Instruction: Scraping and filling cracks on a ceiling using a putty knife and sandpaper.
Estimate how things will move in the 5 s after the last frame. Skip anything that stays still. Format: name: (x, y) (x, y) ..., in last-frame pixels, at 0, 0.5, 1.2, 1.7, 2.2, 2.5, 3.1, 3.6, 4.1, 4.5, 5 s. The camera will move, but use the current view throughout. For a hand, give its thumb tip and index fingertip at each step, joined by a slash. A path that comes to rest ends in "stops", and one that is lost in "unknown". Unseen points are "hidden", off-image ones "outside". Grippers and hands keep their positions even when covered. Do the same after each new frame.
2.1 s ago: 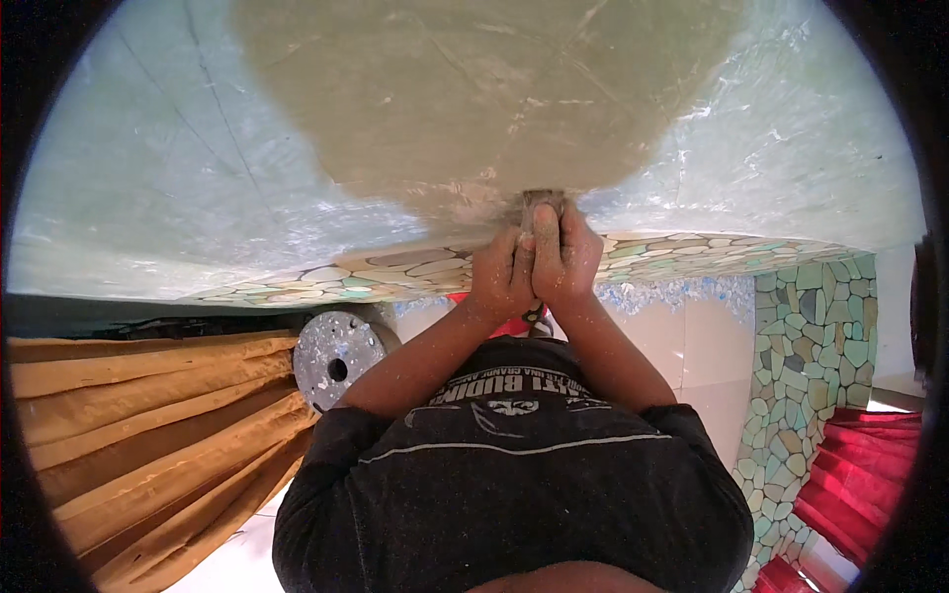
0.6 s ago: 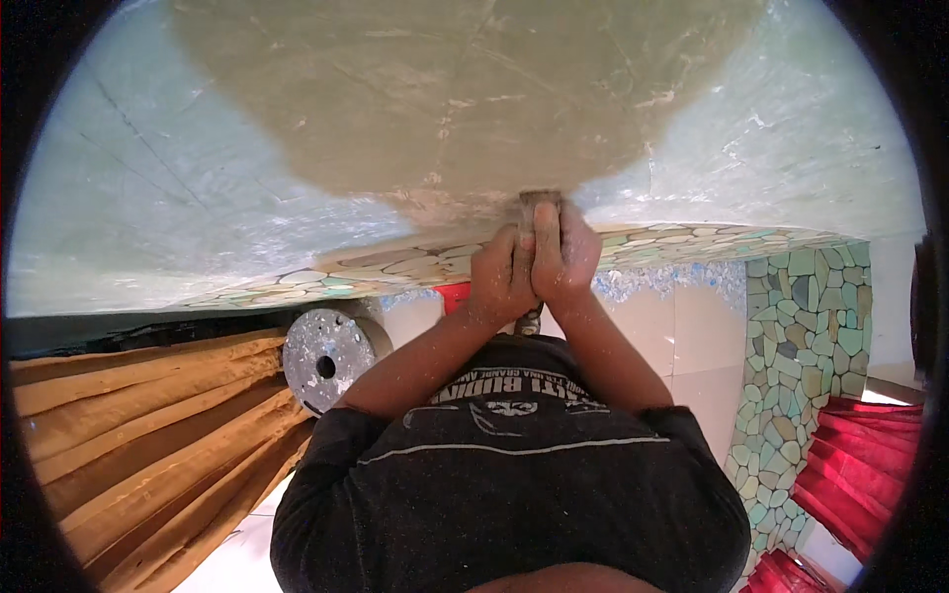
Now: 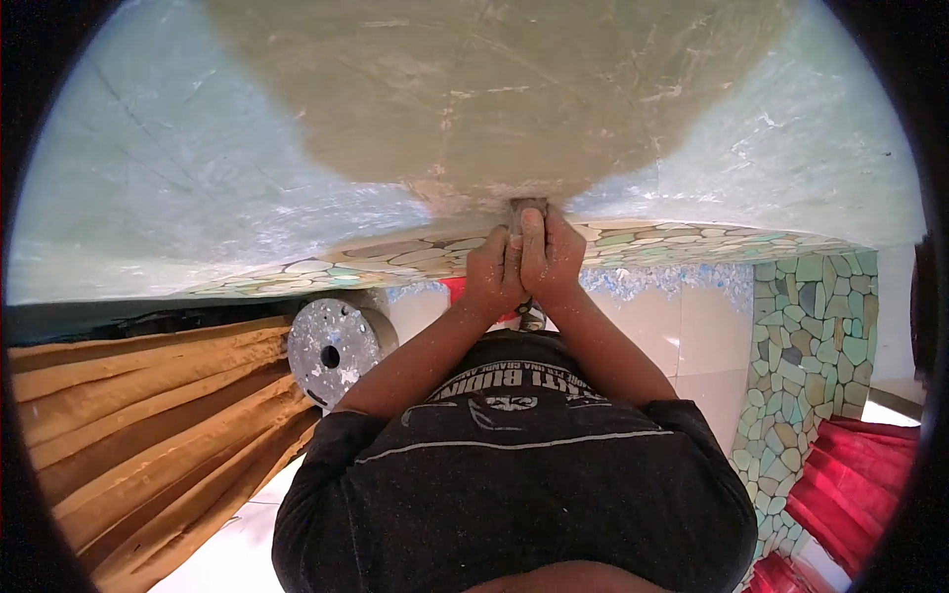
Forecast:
metal putty knife with black and yellow handle: (522, 222) (510, 237) (507, 231) (505, 232) (498, 223) (500, 233) (502, 231) (511, 232) (521, 233) (520, 217) (524, 218)
left hand: (518, 240)/(516, 247) (508, 251)/(507, 257) (505, 248)/(504, 252) (502, 248)/(500, 255) (495, 242)/(494, 248) (495, 245)/(493, 256) (499, 251)/(499, 259) (505, 254)/(507, 255) (515, 250)/(513, 255) (515, 235)/(516, 235) (520, 237)/(518, 243)
right hand: (528, 220)/(525, 225) (516, 228)/(516, 238) (514, 225)/(512, 235) (510, 222)/(508, 228) (505, 214)/(502, 215) (501, 218)/(501, 222) (513, 231)/(507, 232) (522, 241)/(515, 244) (532, 235)/(526, 242) (532, 219)/(527, 225) (534, 216)/(532, 215)

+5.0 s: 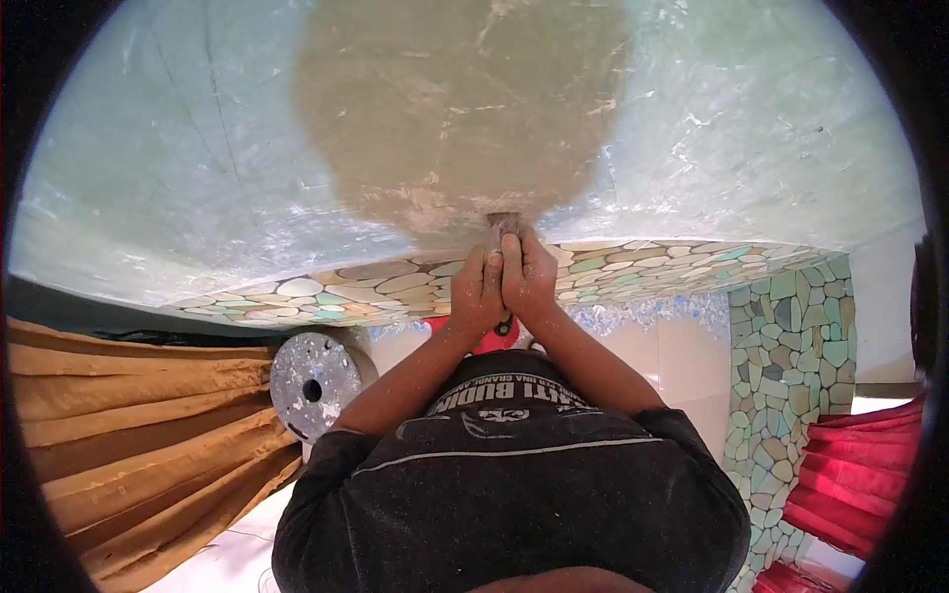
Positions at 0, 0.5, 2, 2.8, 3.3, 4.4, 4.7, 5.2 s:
metal putty knife with black and yellow handle: (501, 237) (506, 240) (558, 231) (552, 222) (545, 233) (553, 256) (571, 265) (588, 253)
left hand: (498, 254)/(496, 262) (500, 256)/(503, 264) (560, 250)/(553, 256) (552, 243)/(544, 250) (542, 250)/(538, 258) (552, 271)/(543, 276) (567, 280)/(558, 281) (586, 265)/(581, 266)
right hand: (510, 233)/(508, 234) (511, 237)/(513, 242) (574, 229)/(566, 232) (565, 225)/(559, 224) (552, 236)/(551, 232) (562, 254)/(556, 262) (580, 260)/(571, 264) (594, 243)/(590, 252)

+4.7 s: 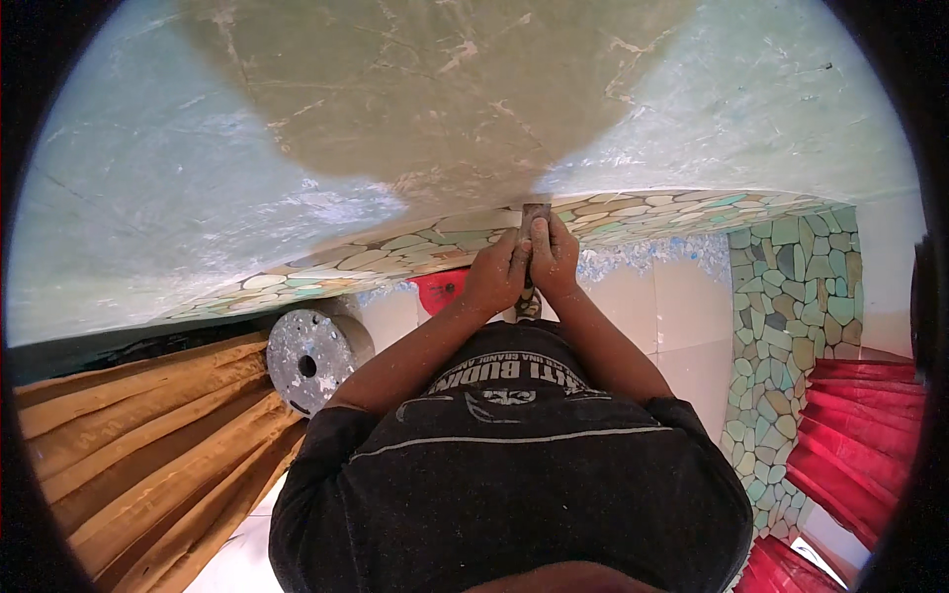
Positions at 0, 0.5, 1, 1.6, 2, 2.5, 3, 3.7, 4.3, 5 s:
metal putty knife with black and yellow handle: (531, 225) (550, 210) (547, 213) (548, 206) (547, 210) (543, 213) (551, 214) (575, 200) (575, 192) (581, 186)
left hand: (527, 243)/(519, 244) (547, 224)/(544, 226) (545, 233)/(542, 237) (545, 225)/(541, 229) (545, 225)/(543, 229) (542, 233)/(540, 238) (546, 228)/(541, 230) (568, 224)/(560, 223) (575, 209)/(570, 211) (580, 204)/(574, 209)
right hand: (540, 220)/(532, 224) (555, 200)/(552, 209) (554, 207)/(549, 209) (554, 199)/(547, 197) (550, 201)/(544, 200) (548, 206)/(544, 207) (557, 197)/(549, 202) (582, 199)/(570, 198) (584, 184)/(573, 185) (591, 178)/(583, 188)

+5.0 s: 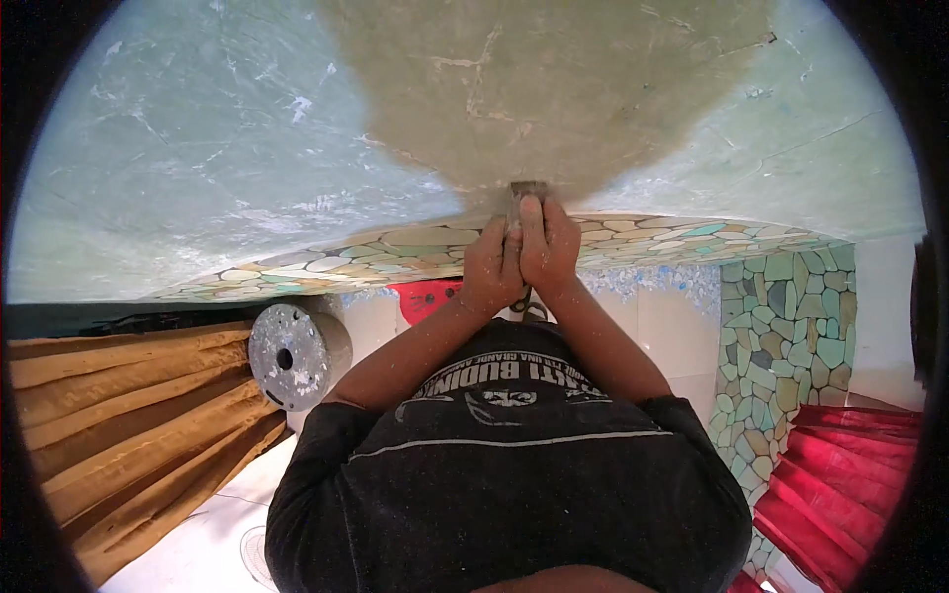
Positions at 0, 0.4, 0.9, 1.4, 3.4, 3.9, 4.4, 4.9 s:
metal putty knife with black and yellow handle: (522, 208) (527, 203) (518, 185) (518, 192) (529, 171) (529, 185) (509, 165) (497, 178)
left hand: (518, 226)/(516, 231) (522, 222)/(519, 225) (517, 209)/(516, 212) (515, 214)/(513, 215) (528, 204)/(524, 212) (527, 208)/(525, 216) (509, 199)/(508, 206) (498, 202)/(495, 209)
right hand: (530, 200)/(524, 210) (536, 190)/(528, 201) (534, 174)/(522, 179) (533, 176)/(520, 173) (548, 159)/(530, 160) (547, 164)/(531, 166) (530, 153)/(511, 160) (515, 156)/(497, 165)

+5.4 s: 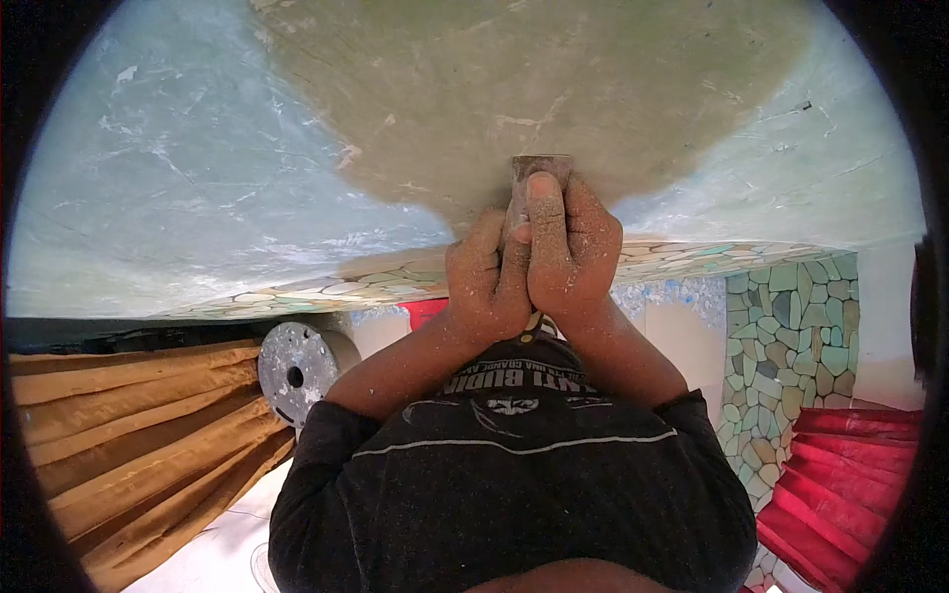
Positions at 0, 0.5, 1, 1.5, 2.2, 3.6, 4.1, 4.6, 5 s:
metal putty knife with black and yellow handle: (526, 202) (542, 231) (530, 242) (434, 224) (429, 216) (439, 227) stops
folded piece of sandpaper: hidden hidden (564, 219) (589, 232) (598, 168) (582, 216) (589, 210) (581, 214) (571, 228)
left hand: (526, 233)/(524, 239) (529, 270)/(510, 232) (542, 305)/(511, 229) (490, 261)/(471, 231) (441, 231)/(459, 240) (443, 238)/(456, 260) stops
right hand: (543, 189)/(529, 194) (556, 201)/(543, 209) (560, 241)/(541, 229) (588, 241)/(585, 217) (566, 171)/(598, 149) (559, 202)/(575, 184) (569, 194)/(590, 175) (558, 205)/(573, 183) (557, 216)/(565, 197)

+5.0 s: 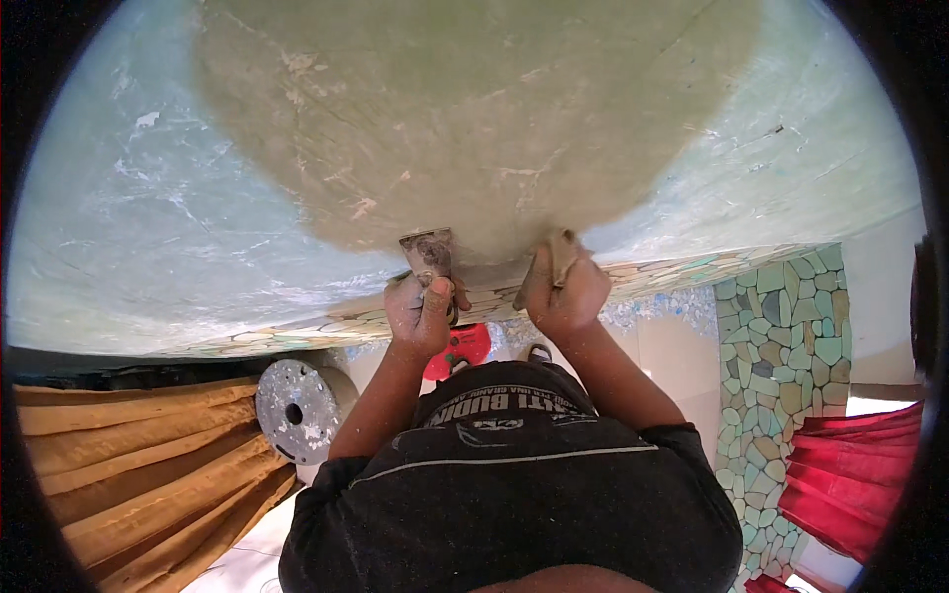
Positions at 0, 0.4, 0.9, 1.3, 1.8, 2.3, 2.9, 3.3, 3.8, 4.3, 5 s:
folded piece of sandpaper: (559, 258) (588, 230) (574, 238) (615, 177) (604, 192) (571, 203) (551, 225) (587, 194) (574, 201) (572, 212) (555, 242)
right hand: (545, 248)/(552, 230) (555, 225)/(566, 201) (551, 230)/(557, 210) (567, 184)/(585, 176) (569, 198)/(588, 176) (549, 212)/(556, 202) (514, 219)/(527, 208) (524, 197)/(552, 176) (526, 208)/(541, 185) (523, 212)/(542, 198) (533, 228)/(545, 211)

